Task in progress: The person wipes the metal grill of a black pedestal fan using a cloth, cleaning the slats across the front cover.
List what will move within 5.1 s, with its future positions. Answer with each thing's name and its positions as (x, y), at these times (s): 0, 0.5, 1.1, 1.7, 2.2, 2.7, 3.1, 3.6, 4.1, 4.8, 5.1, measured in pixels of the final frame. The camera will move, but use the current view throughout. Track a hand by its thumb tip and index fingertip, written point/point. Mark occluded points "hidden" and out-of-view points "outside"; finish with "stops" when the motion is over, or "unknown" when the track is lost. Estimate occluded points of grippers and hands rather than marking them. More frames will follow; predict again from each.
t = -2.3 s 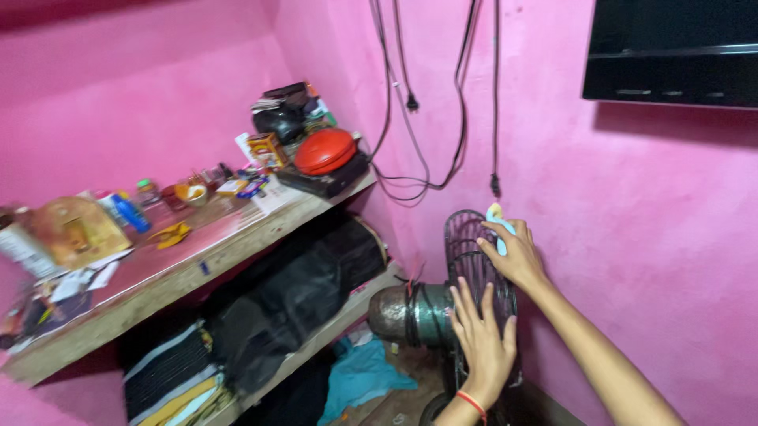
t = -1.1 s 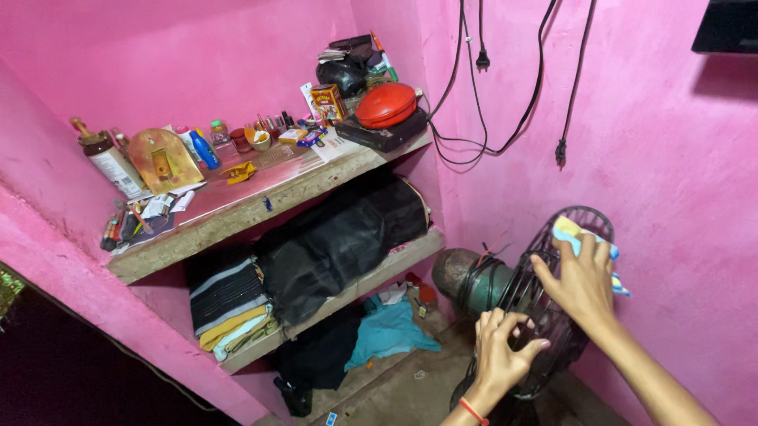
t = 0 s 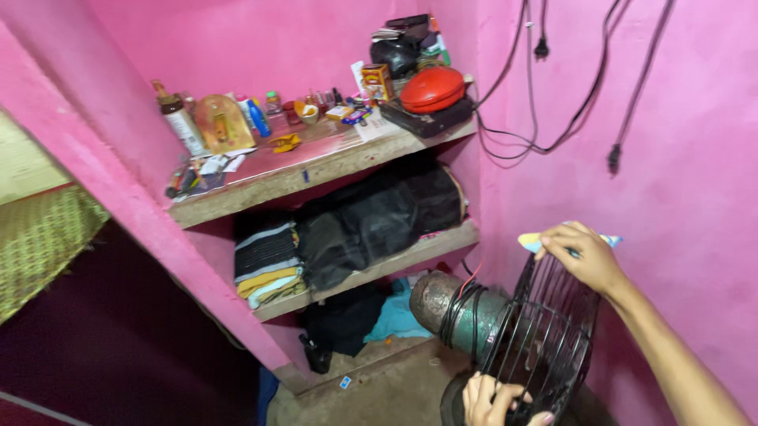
black pedestal fan: (531, 343) (503, 315) (478, 311) (476, 323) (498, 336) (510, 327) (515, 337) (497, 343) (497, 339) (492, 343) (489, 339)
light blue and yellow cloth: (566, 241) (546, 213) (534, 224) (552, 242) (595, 282) (587, 275) (556, 264) (525, 274) (527, 272) (526, 274) (515, 271)
left hand: (549, 412)/(522, 397) (521, 334)/(498, 315) (435, 330)/(419, 290) (420, 327)/(405, 290) (420, 295)/(409, 268) (420, 287)/(409, 266) (479, 266)/(472, 250) (478, 262)/(479, 257) (480, 263)/(481, 259) stops
right hand: (545, 244)/(540, 254) (527, 210)/(522, 216) (500, 217)/(507, 221) (512, 234)/(516, 236) (549, 253)/(556, 260) (546, 249)/(553, 259) (548, 241)/(544, 239) (516, 260)/(514, 260) (522, 263)/(517, 264) (520, 260)/(519, 264) (490, 262)/(496, 262)

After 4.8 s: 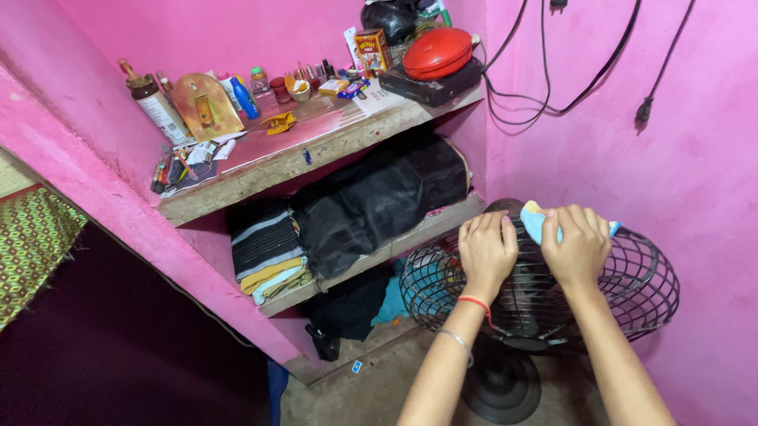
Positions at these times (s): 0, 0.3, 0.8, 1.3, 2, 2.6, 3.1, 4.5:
black pedestal fan: (526, 296) (522, 293) (527, 295) (533, 293) (548, 292) (533, 284) (533, 289) (532, 315)
light blue and yellow cloth: (557, 225) (545, 222) (571, 225) (570, 224) (590, 227) (610, 218) (615, 204) (553, 222)
left hand: (506, 219)/(506, 216) (504, 219)/(504, 220) (506, 219)/(506, 215) (505, 219)/(506, 214) (494, 216)/(498, 213) (436, 231)/(434, 230) (439, 236)/(438, 233) (522, 217)/(515, 217)
right hand: (550, 211)/(548, 216) (519, 216)/(524, 216) (560, 216)/(554, 213) (559, 216)/(553, 214) (586, 226)/(577, 216) (622, 209)/(608, 209) (627, 197)/(616, 197) (532, 219)/(534, 209)

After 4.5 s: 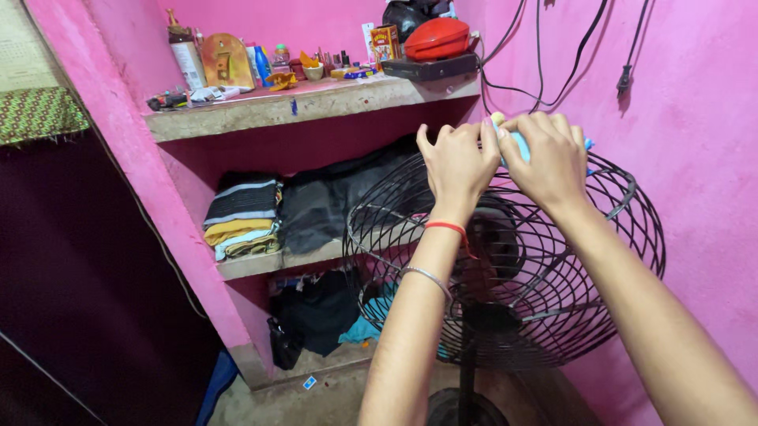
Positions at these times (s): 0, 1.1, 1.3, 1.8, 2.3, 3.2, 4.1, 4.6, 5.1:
light blue and yellow cloth: (527, 143) (544, 147) (555, 150) (583, 155) (599, 160) (507, 145) (554, 145) (594, 160) (607, 157)
left hand: (489, 127)/(485, 141) (481, 133)/(474, 144) (480, 133)/(474, 144) (481, 132)/(475, 144) (480, 131)/(471, 125) (465, 128)/(465, 133) (469, 134)/(468, 143) stops
right hand: (502, 134)/(507, 129) (540, 136)/(533, 136) (553, 137)/(545, 138) (590, 144)/(581, 148) (614, 158)/(601, 156) (482, 147)/(491, 138) (542, 137)/(545, 131) (583, 143)/(583, 142) (611, 151)/(604, 155)

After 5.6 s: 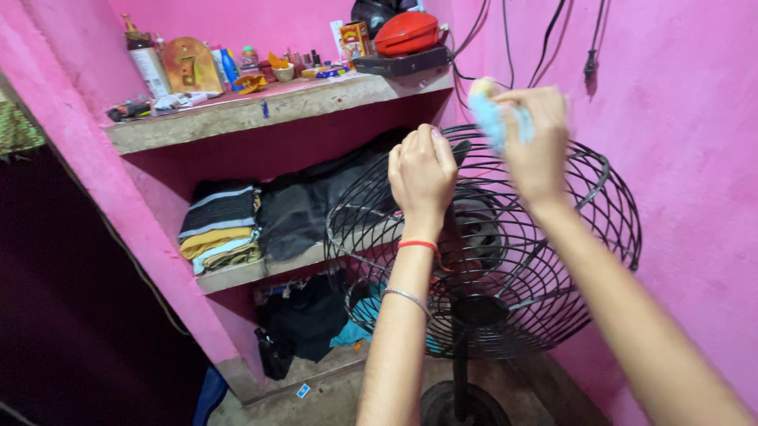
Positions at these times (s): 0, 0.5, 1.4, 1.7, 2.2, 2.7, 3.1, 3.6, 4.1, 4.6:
light blue and yellow cloth: (502, 117) (480, 136) (514, 135) (527, 134) (582, 149) (539, 120) (485, 140) (510, 139) (550, 144) (577, 149)
right hand: (506, 111)/(505, 106) (468, 139)/(469, 131) (508, 138)/(503, 129) (525, 139)/(520, 130) (589, 155)/(585, 142) (546, 125)/(541, 120) (468, 146)/(468, 135) (501, 145)/(502, 134) (544, 150)/(545, 136) (581, 150)/(579, 141)

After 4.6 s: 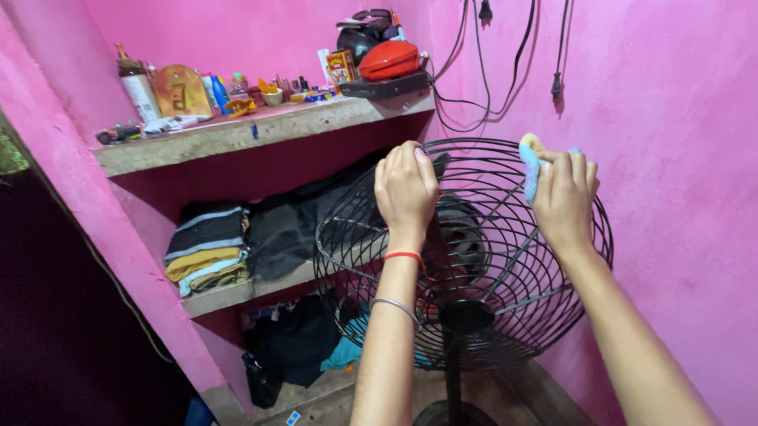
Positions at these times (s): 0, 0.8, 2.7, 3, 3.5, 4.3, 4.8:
light blue and yellow cloth: (541, 167) (472, 157) (479, 156) (480, 156) (484, 155) (502, 155) (513, 157)
right hand: (545, 167)/(542, 159) (450, 169)/(448, 150) (462, 161)/(465, 147) (463, 161)/(467, 147) (467, 159)/(470, 146) (489, 156)/(491, 143) (499, 158)/(503, 143)

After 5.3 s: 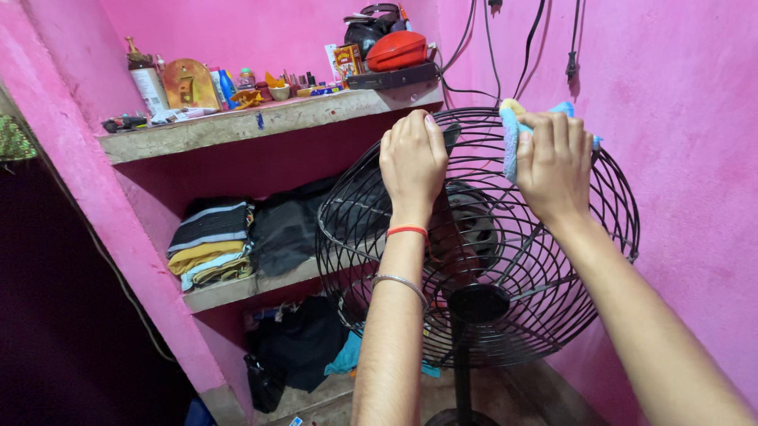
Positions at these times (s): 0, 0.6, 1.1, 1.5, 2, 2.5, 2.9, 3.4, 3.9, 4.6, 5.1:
light blue and yellow cloth: (535, 135) (568, 146) (489, 137) (494, 141) (545, 150) (595, 169) (478, 157) (515, 156) (569, 171) (481, 173) (540, 178)
left hand: (431, 118)/(427, 120) (433, 120)/(429, 123) (431, 119)/(427, 123) (434, 121)/(429, 121) (436, 120)/(430, 119) (437, 138)/(425, 114) (433, 142)/(420, 118) stops
right hand: (524, 136)/(526, 122) (562, 150)/(565, 130) (461, 161)/(458, 137) (470, 155)/(465, 132) (522, 155)/(531, 141) (607, 167)/(604, 152) (469, 173)/(459, 145) (516, 180)/(499, 145) (562, 185)/(563, 165) (467, 196)/(455, 165) (533, 194)/(526, 173)

